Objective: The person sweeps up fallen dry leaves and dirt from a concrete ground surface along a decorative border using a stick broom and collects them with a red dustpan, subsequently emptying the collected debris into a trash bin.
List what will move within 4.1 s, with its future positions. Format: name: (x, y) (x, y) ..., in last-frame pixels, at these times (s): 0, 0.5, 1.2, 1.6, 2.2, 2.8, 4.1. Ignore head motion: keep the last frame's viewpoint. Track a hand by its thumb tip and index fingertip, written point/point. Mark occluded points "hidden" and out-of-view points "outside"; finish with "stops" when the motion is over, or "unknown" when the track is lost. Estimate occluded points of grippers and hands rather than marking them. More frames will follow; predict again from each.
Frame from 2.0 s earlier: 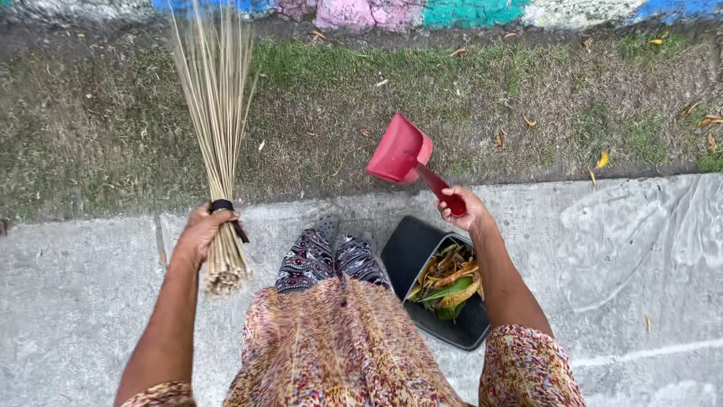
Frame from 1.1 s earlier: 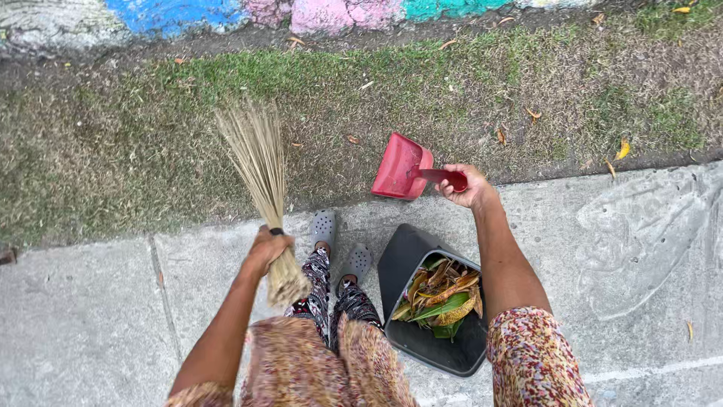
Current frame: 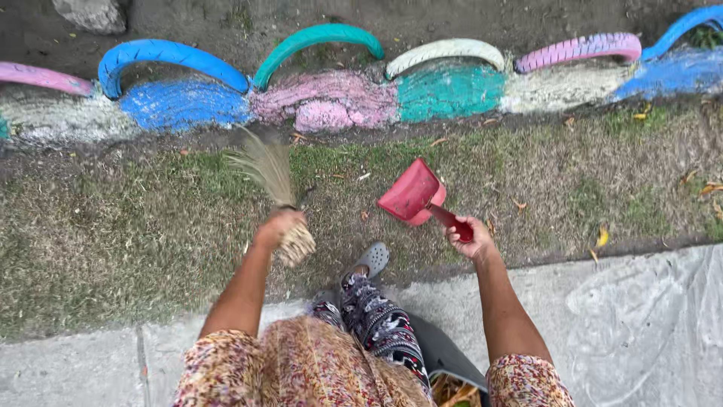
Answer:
stick broom: (282, 201) (309, 230) (263, 222) (350, 190) (394, 174) (419, 145) (297, 166)
red dustpan: (419, 198) (433, 177) (428, 180) (430, 189) (461, 200) (468, 205) (334, 245)
left hand: (298, 213)/(291, 213) (290, 281)/(288, 238) (235, 266)/(240, 237) (343, 225)/(340, 208) (362, 203)/(372, 182) (382, 155)/(396, 141) (256, 160)/(283, 156)
right hand: (459, 213)/(446, 213) (463, 192)/(450, 196) (452, 210)/(440, 213) (455, 225)/(439, 224) (476, 238)/(461, 230) (470, 236)/(458, 232) (317, 269)/(313, 261)

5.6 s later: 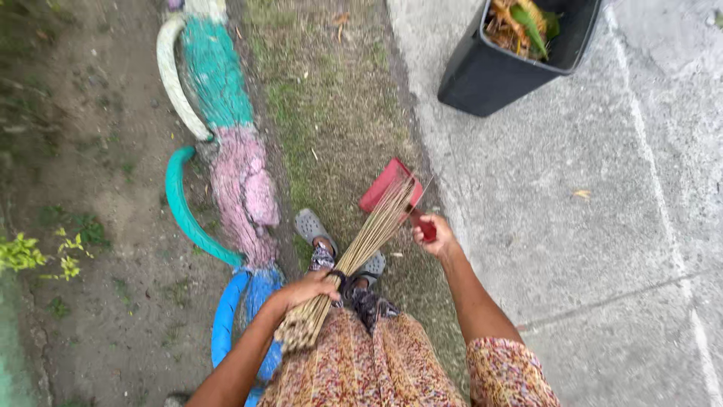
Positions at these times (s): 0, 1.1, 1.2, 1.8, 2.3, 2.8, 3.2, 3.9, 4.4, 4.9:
stick broom: (350, 260) outside outside outside (280, 4) (232, 15) outside outside outside outside
red dustpan: (395, 194) outside outside outside outside outside outside outside outside outside
pile of dry leaves: hidden (353, 3) outside hidden hidden (338, 1) (337, 2) outside outside outside
left hand: (336, 291)/(342, 279) outside outside outside (242, 28)/(251, 18) (242, 36)/(235, 36) (223, 12)/outside outside outside outside
right hand: (422, 214)/(415, 215) (367, 43)/(367, 49) (362, 30)/(362, 36) (365, 4)/(361, 11) (366, 5)/(360, 9) (362, 12)/(356, 21) (371, 13)/(362, 24) outside/(366, 8) outside outside

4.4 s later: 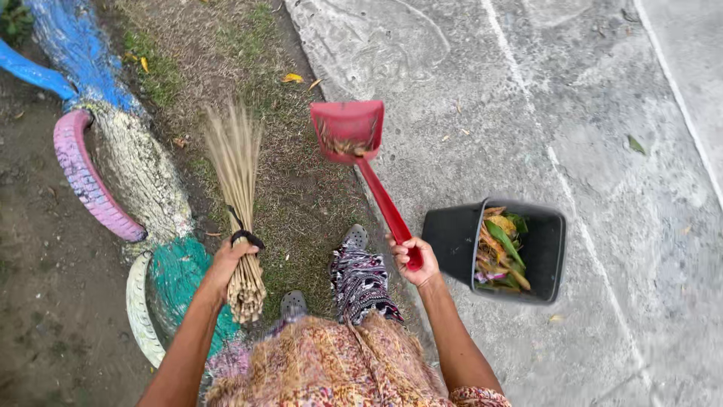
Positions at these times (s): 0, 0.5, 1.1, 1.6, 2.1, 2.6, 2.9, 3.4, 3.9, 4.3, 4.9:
stick broom: (239, 213) (335, 167) (248, 25) outside (309, 63) outside outside outside outside outside outside
red dustpan: (355, 147) (354, 4) outside outside outside outside outside outside outside outside outside
pile of dry leaves: (347, 145) (345, 3) outside outside outside outside outside outside outside outside outside
left hand: (256, 258)/(254, 257) (314, 162)/(319, 176) (238, 24)/(245, 40) (270, 14)/(255, 27) (326, 38)/(328, 44) outside outside outside outside outside outside
right hand: (410, 251)/(391, 244) (441, 97)/(419, 103) outside/(425, 0) outside outside outside outside outside outside outside outside

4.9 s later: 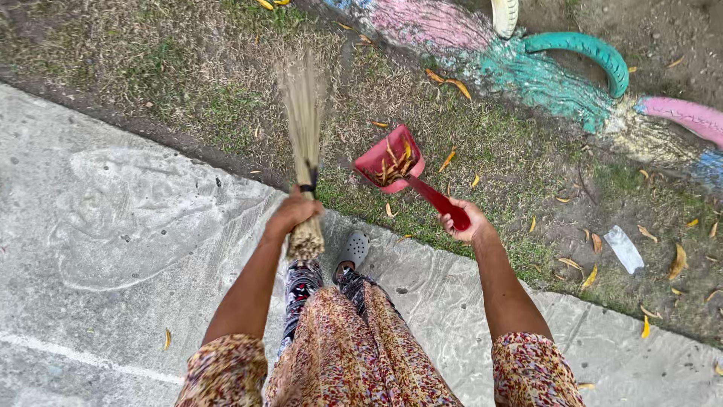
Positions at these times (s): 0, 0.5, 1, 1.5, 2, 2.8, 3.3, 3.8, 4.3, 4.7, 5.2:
stick broom: (305, 164) (253, 132) (262, 75) (239, 23) (262, 71) (277, 45) (318, 127) (398, 149) (491, 170) (487, 135) (472, 164)
red dustpan: (398, 167) (414, 146) (415, 105) (421, 104) (436, 110) (431, 104) (447, 118) (533, 154) (556, 156) (557, 154) (574, 163)
pile of dry leaves: (394, 167) (411, 149) (413, 104) (418, 103) (432, 110) (429, 104) (445, 118) (528, 153) (551, 157) (553, 155) (569, 163)
left hand: (319, 215)/(306, 198) (246, 183)/(248, 171) (247, 97)/(245, 92) (260, 73)/(251, 70) (266, 115)/(259, 102) (293, 103)/(282, 98) (325, 162)/(301, 133) (388, 183)/(379, 160) (486, 206)/(471, 183) (503, 181)/(480, 166) (473, 197)/(458, 178)
right hand: (450, 200)/(438, 207) (461, 187)/(444, 193) (459, 150)/(446, 152) (459, 138)/(447, 142) (457, 142)/(448, 149) (469, 141)/(459, 145) (488, 164)/(475, 170) (590, 215)/(578, 223) (600, 195)/(589, 202) (594, 192)/(584, 198) (603, 197)/(591, 206)

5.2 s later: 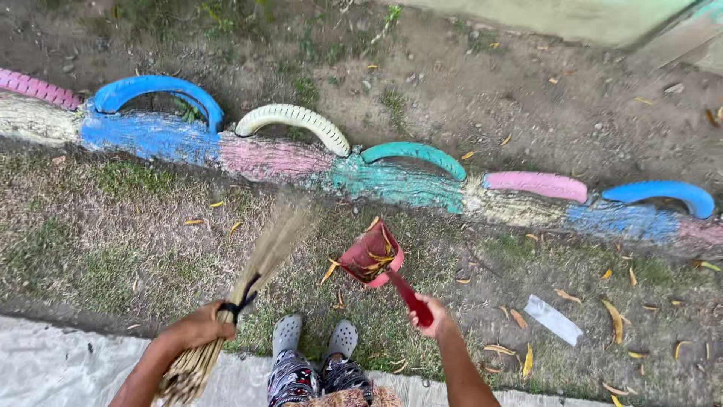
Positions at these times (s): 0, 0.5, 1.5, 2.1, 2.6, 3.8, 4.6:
stick broom: (241, 294) (308, 317) (152, 368) (173, 341) (125, 294) (131, 308) (184, 285)
red dustpan: (378, 261) (373, 263) (319, 306) (313, 309) (322, 298) (307, 277) (303, 265)
pile of dry leaves: (374, 262) (373, 262) (316, 305) (308, 307) (318, 297) (303, 276) (299, 264)
left hand: (236, 330)/(235, 309) (287, 363)/(292, 333) outside/(124, 399) (126, 393)/(151, 354) (105, 331)/(106, 303) (176, 324)/(173, 320) (177, 321)/(182, 307)
right hand: (414, 289)/(407, 299) (395, 300)/(388, 311) (360, 362)/(349, 368) (357, 353)/(346, 356) (369, 354)/(358, 360) (351, 312)/(343, 314) (354, 306)/(341, 311)

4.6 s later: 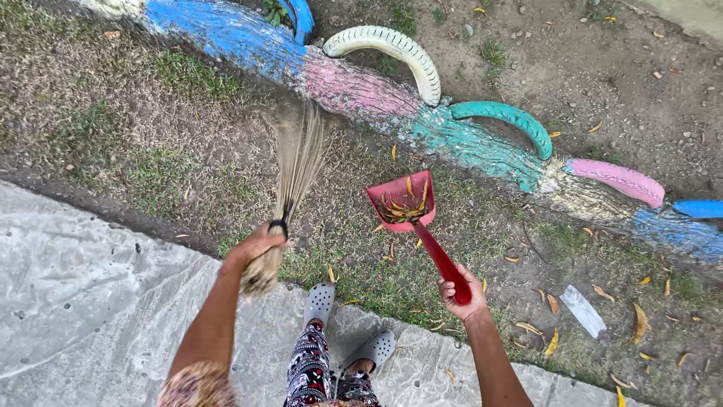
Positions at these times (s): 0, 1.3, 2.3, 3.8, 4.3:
stick broom: (286, 206) (434, 263) (433, 315) (376, 374) outside
red dustpan: (408, 211) (526, 256) (567, 286) (545, 350) (570, 327)
pile of dry leaves: (403, 209) (522, 253) (561, 284) (540, 350) (567, 329)
left hand: (280, 242)/(277, 228) (426, 308)/(413, 266) (447, 357)/(419, 316) outside/(376, 394) outside
right hand: (461, 264)/(443, 266) (560, 309)/(547, 309) (601, 343)/(589, 349) outside (607, 355)/(595, 356)

